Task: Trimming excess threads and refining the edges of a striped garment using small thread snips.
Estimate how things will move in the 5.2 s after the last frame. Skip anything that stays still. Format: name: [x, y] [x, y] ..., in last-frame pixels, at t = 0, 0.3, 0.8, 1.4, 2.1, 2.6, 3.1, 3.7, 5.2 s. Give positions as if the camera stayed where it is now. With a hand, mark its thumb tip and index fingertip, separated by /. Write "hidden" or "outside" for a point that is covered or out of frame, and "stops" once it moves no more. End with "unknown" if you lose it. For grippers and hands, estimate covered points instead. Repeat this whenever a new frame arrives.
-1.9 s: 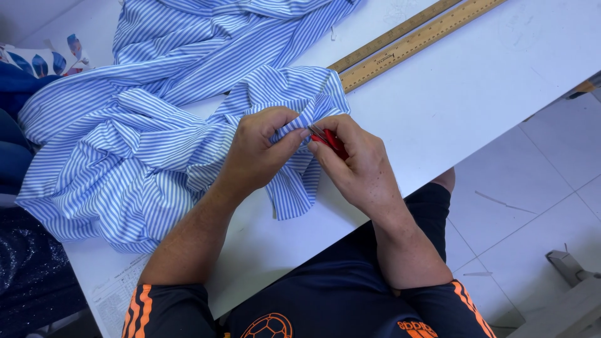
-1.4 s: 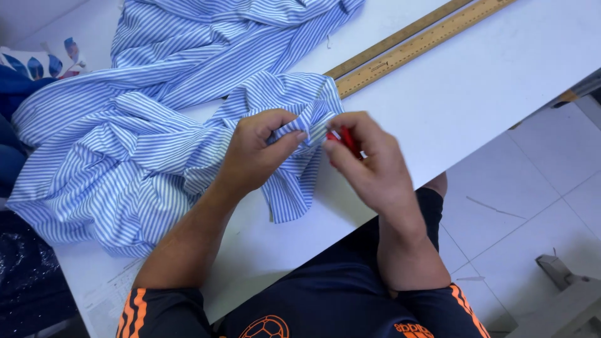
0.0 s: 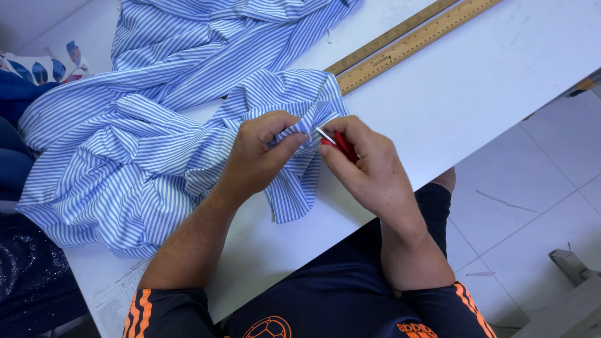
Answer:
red thread snips: [338, 143] [332, 146] [347, 137] [343, 140] [337, 139] [329, 136] [324, 136] [340, 124] [333, 129]
left hand: [300, 131]/[309, 131] [301, 130]/[310, 130] [303, 132]/[313, 132] [302, 132]/[311, 130] [298, 129]/[308, 126] [300, 131]/[309, 127] [302, 131]/[310, 128] [284, 119]/[280, 126] [284, 124]/[282, 150]
right hand: [321, 146]/[323, 130] [318, 151]/[316, 139] [325, 133]/[326, 119] [336, 127]/[328, 131] [320, 126]/[315, 124] [324, 121]/[320, 124] [321, 121]/[315, 124] [320, 119]/[314, 116] [320, 119]/[314, 123]

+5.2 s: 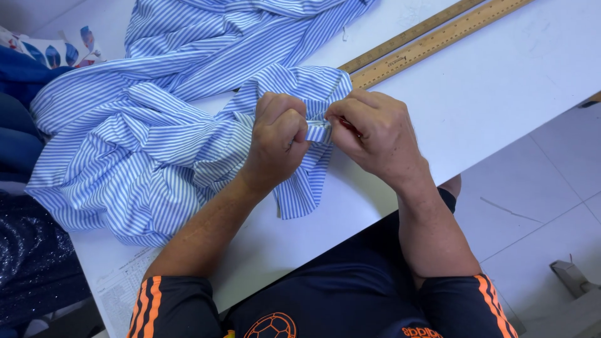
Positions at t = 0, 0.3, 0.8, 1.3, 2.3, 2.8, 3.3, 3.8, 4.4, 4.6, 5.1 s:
blue and white striped garment: [182, 135] [179, 133] [179, 134] [182, 136] [177, 134] [154, 143] [156, 141] [164, 147] [168, 150] stops
red thread snips: [347, 124] [347, 136] [376, 118] [371, 138] outside [366, 110] [325, 149] [332, 149] [331, 128] [332, 130] [331, 134]
left hand: [298, 116]/[294, 143] [303, 119]/[299, 147] [313, 124]/[306, 140] [329, 133]/[329, 131] [323, 138]/[320, 120] [286, 112]/[281, 116] [281, 134]/[272, 133] [278, 141]/[279, 142] [289, 143]/[289, 147] [289, 145]/[289, 152] [293, 149]/[300, 149]
right hand: [335, 113]/[328, 117] [331, 121]/[328, 126] [351, 112]/[346, 121] [351, 119]/[348, 123] outside [335, 113]/[332, 84] [322, 133]/[317, 141] [327, 138]/[317, 138] [305, 135]/[305, 137] [303, 134]/[304, 138] [306, 135]/[308, 130]

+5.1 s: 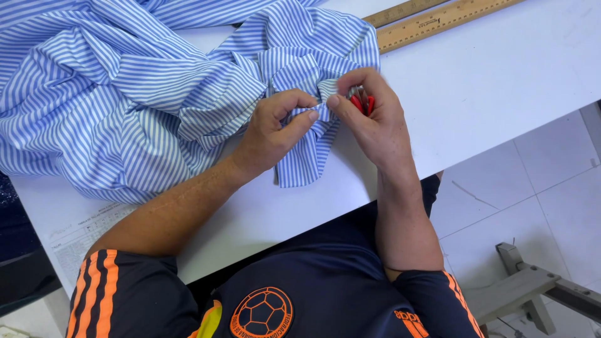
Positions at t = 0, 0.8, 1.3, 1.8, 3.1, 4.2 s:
red thread snips: [362, 102] [344, 131] [345, 128] [341, 130] [350, 138] [360, 127]
left hand: [315, 109]/[322, 111] [320, 110]/[326, 112] [320, 110]/[325, 111] [323, 117]/[325, 116] [324, 124]/[329, 114] [317, 117]/[322, 112]
right hand: [333, 97]/[338, 91] [326, 128]/[331, 121] [326, 128]/[333, 120] [325, 131]/[333, 118] [333, 124]/[333, 116] [346, 122]/[354, 114]

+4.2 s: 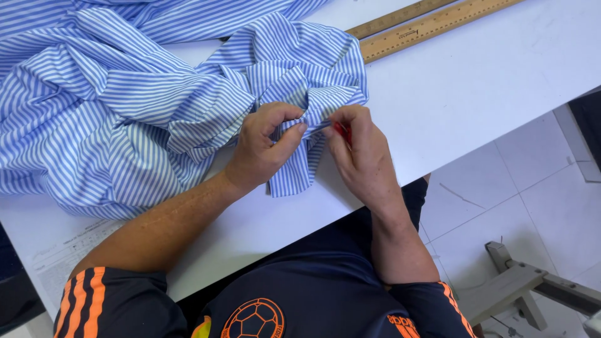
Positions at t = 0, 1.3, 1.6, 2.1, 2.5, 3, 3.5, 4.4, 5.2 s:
red thread snips: [343, 131] [322, 125] [321, 125] [333, 126] [339, 136] [423, 11] [339, 100] [362, 117] [340, 132]
left hand: [301, 123]/[306, 118] [303, 124]/[311, 119] [303, 125]/[312, 122] [301, 124]/[312, 119] [305, 127]/[312, 121] [300, 120]/[295, 115] [304, 117]/[301, 124] [289, 113]/[287, 116] [301, 119]/[298, 89]
right hand: [330, 127]/[336, 118] [315, 129]/[313, 102] [315, 130]/[314, 104] [319, 131]/[323, 103] [317, 116]/[311, 116] [396, 17]/[398, 9] [312, 105]/[322, 106] [334, 111]/[325, 95] [332, 115]/[327, 108]

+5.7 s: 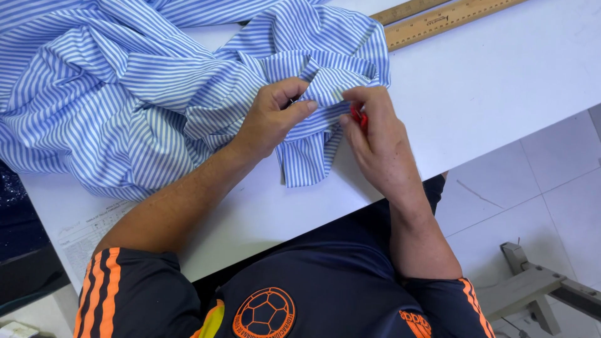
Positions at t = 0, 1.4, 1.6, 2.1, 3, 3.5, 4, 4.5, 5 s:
red thread snips: [360, 117] [348, 122] [347, 122] [342, 125] [349, 125] [348, 125] [341, 128] [354, 126] [349, 126]
left hand: [317, 104]/[324, 98] [325, 111]/[324, 115] [325, 110]/[323, 116] [326, 112]/[321, 120] [319, 112]/[328, 113] stops
right hand: [344, 116]/[349, 100] [332, 122]/[342, 103] [332, 121]/[342, 104] [330, 124]/[340, 103] [332, 126]/[342, 108] [334, 125]/[343, 108] [328, 131]/[339, 110] [339, 128]/[351, 106] [334, 130]/[344, 112]

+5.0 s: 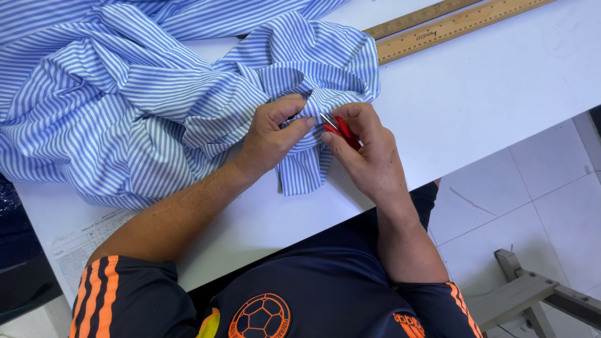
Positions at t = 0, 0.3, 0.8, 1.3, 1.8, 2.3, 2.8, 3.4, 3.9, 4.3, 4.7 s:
right hand: [327, 134]/[336, 116] [326, 132]/[336, 114] [324, 135]/[333, 111] [338, 132]/[348, 109] [326, 131]/[335, 114] [327, 131]/[335, 112] [326, 134]/[333, 111] [338, 131]/[349, 108] [328, 131]/[338, 114] [330, 129]/[338, 109] [329, 131]/[336, 113]

